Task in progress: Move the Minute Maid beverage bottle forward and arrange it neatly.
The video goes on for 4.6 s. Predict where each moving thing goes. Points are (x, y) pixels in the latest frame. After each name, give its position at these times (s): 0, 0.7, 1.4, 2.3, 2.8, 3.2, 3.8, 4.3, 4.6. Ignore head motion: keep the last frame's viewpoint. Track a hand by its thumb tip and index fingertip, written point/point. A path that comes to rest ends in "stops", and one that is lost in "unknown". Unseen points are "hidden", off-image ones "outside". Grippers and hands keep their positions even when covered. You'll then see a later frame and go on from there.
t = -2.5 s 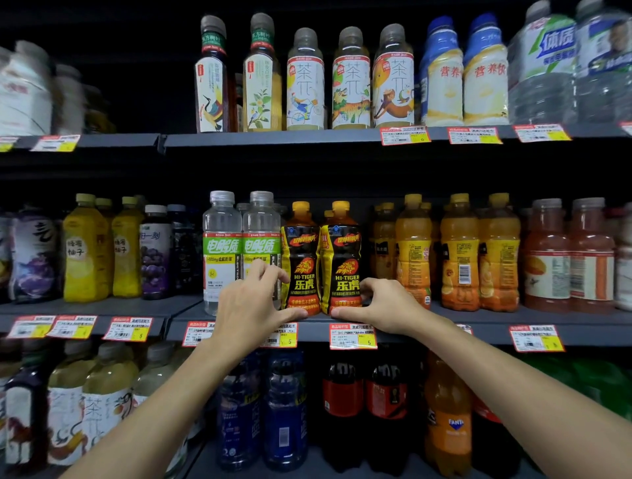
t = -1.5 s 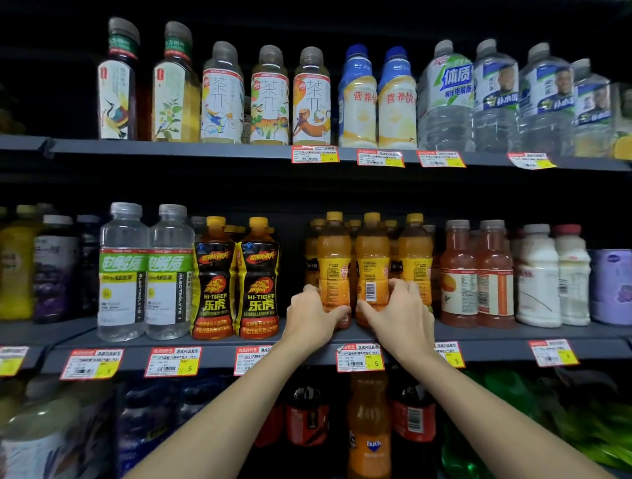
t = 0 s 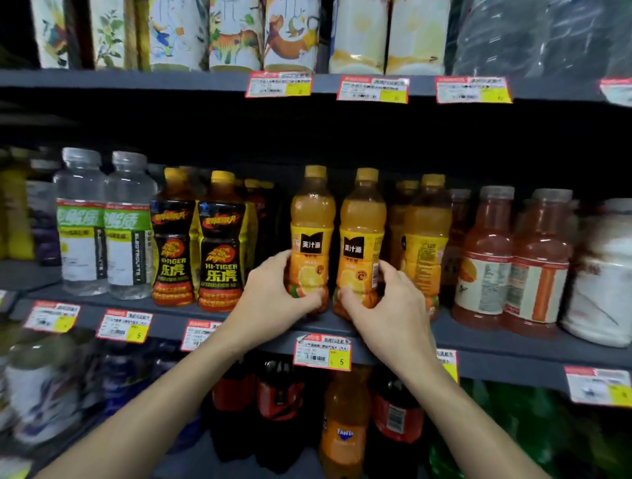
left hand: (325, 293)/(311, 257) (320, 292)/(302, 256) (313, 315)/(298, 271) (308, 318)/(300, 269) (307, 314)/(275, 248) (439, 307)/(423, 273) (443, 292)/(408, 286) (440, 306)/(412, 280) (432, 301)/(415, 283)
right hand: (344, 287)/(364, 265) (339, 296)/(360, 273) (334, 320)/(354, 281) (342, 322)/(357, 284) (351, 317)/(371, 281) (472, 283)/(515, 290) (463, 285)/(501, 298) (470, 285)/(508, 289) (455, 306)/(451, 274)

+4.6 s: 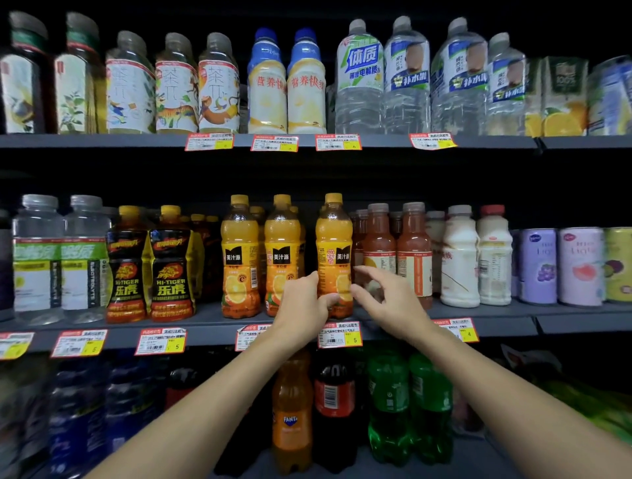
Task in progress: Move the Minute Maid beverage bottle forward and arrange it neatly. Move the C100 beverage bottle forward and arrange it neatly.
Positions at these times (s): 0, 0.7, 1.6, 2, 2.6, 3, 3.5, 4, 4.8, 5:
left hand: (338, 287)/(328, 277) (288, 314)/(279, 299) (283, 317)/(274, 307) (343, 301)/(338, 295) (400, 283)/(362, 250) (397, 285)/(366, 258) (410, 286)/(378, 272) (409, 300)/(380, 274) (404, 306)/(368, 278) (408, 308)/(374, 284)
right hand: (351, 287)/(353, 268) (327, 316)/(336, 285) (322, 313)/(334, 286) (353, 275)/(358, 272) (410, 280)/(438, 248) (410, 281)/(430, 267) (422, 285)/(436, 258) (420, 291)/(432, 263) (416, 305)/(426, 270) (416, 308)/(425, 271)

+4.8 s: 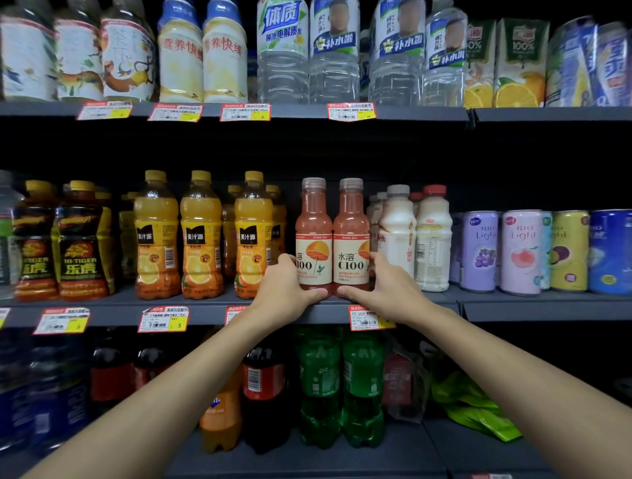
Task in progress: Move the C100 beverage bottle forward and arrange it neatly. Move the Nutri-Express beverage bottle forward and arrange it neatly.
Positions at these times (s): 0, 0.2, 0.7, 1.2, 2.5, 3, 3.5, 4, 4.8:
left hand: (328, 290)/(297, 260) (330, 292)/(300, 266) (325, 297)/(300, 266) (322, 297)/(302, 261) (318, 294)/(298, 262) (320, 295)/(300, 264) (319, 295)/(302, 266) (414, 276)/(401, 254) (421, 266)/(393, 269)
right hand: (337, 289)/(359, 253) (337, 292)/(359, 254) (342, 297)/(354, 264) (345, 298)/(355, 266) (344, 293)/(355, 265) (343, 292)/(353, 266) (343, 294)/(355, 267) (430, 259)/(447, 241) (428, 267)/(451, 259)

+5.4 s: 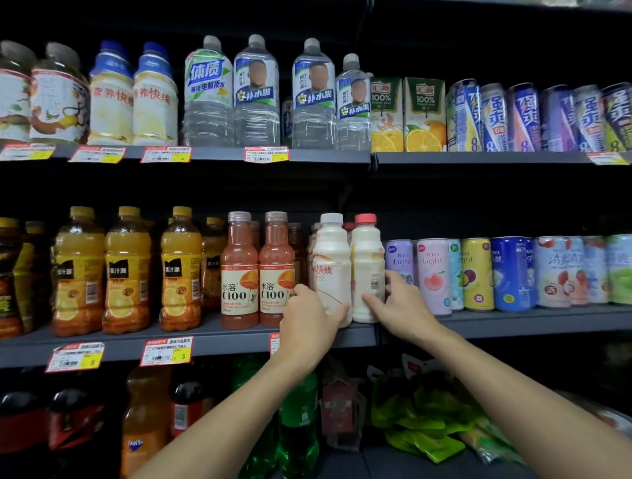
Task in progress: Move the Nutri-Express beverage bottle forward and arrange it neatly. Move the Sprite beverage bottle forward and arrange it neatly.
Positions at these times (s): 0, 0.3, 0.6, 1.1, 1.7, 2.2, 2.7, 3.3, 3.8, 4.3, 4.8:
left hand: (346, 300)/(310, 297) (344, 297)/(316, 304) (345, 304)/(317, 306) (340, 305)/(314, 309) (338, 307)/(314, 314) (338, 316)/(311, 315) (336, 316)/(310, 314) (334, 317)/(308, 317) (336, 317)/(307, 314) (326, 310)/(307, 297) (272, 422)/(263, 408)
right hand: (363, 295)/(373, 277) (351, 297)/(373, 285) (361, 296)/(372, 273) (344, 295)/(373, 282) (355, 301)/(360, 287) (353, 314)/(366, 285) (353, 322)/(364, 287) (354, 317)/(361, 285) (355, 320)/(364, 288) (365, 310)/(379, 289) (319, 422)/(326, 399)

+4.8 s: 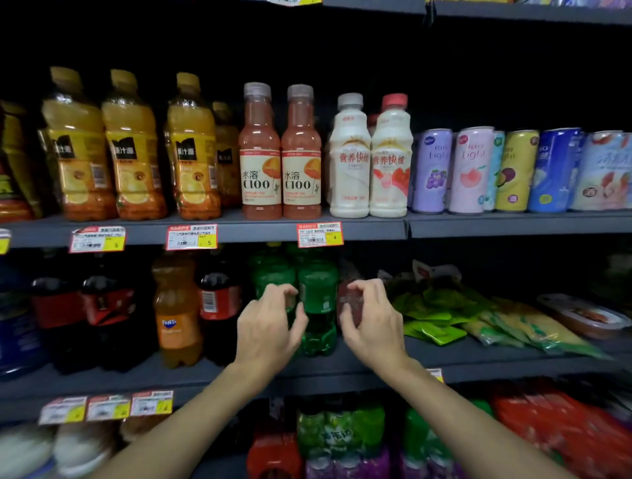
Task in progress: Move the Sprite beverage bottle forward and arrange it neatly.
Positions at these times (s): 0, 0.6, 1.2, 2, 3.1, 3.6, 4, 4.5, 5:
green Sprite bottle: (274, 286) (271, 298) (276, 302) (273, 305) stops
left hand: (300, 305)/(291, 293) (290, 339)/(252, 328) (290, 351)/(257, 331) (292, 355)/(259, 328) (286, 367)/(257, 327) (284, 365)/(253, 330) stops
right hand: (344, 306)/(351, 287) (302, 336)/(339, 315) (316, 357)/(341, 321) (310, 358)/(341, 322) (306, 366)/(328, 329) stops

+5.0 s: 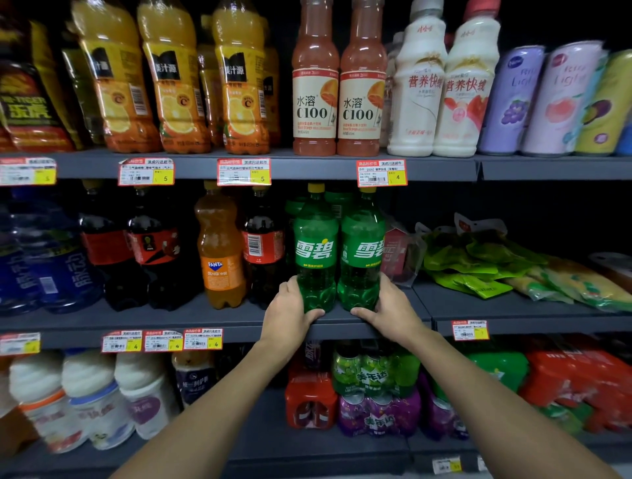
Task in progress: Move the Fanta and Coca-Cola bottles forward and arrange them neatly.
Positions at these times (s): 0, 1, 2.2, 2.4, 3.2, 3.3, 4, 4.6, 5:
left hand: (325, 307)/(293, 273) (239, 291)/(205, 277) (227, 310)/(202, 278) (225, 309)/(198, 274) stops
right hand: (349, 309)/(369, 274) (248, 291)/(292, 273) (238, 295)/(278, 279) (237, 296)/(275, 281) (242, 305)/(276, 271) (233, 303)/(284, 272) (245, 306)/(283, 271) (232, 301)/(281, 279) (233, 309)/(279, 275)

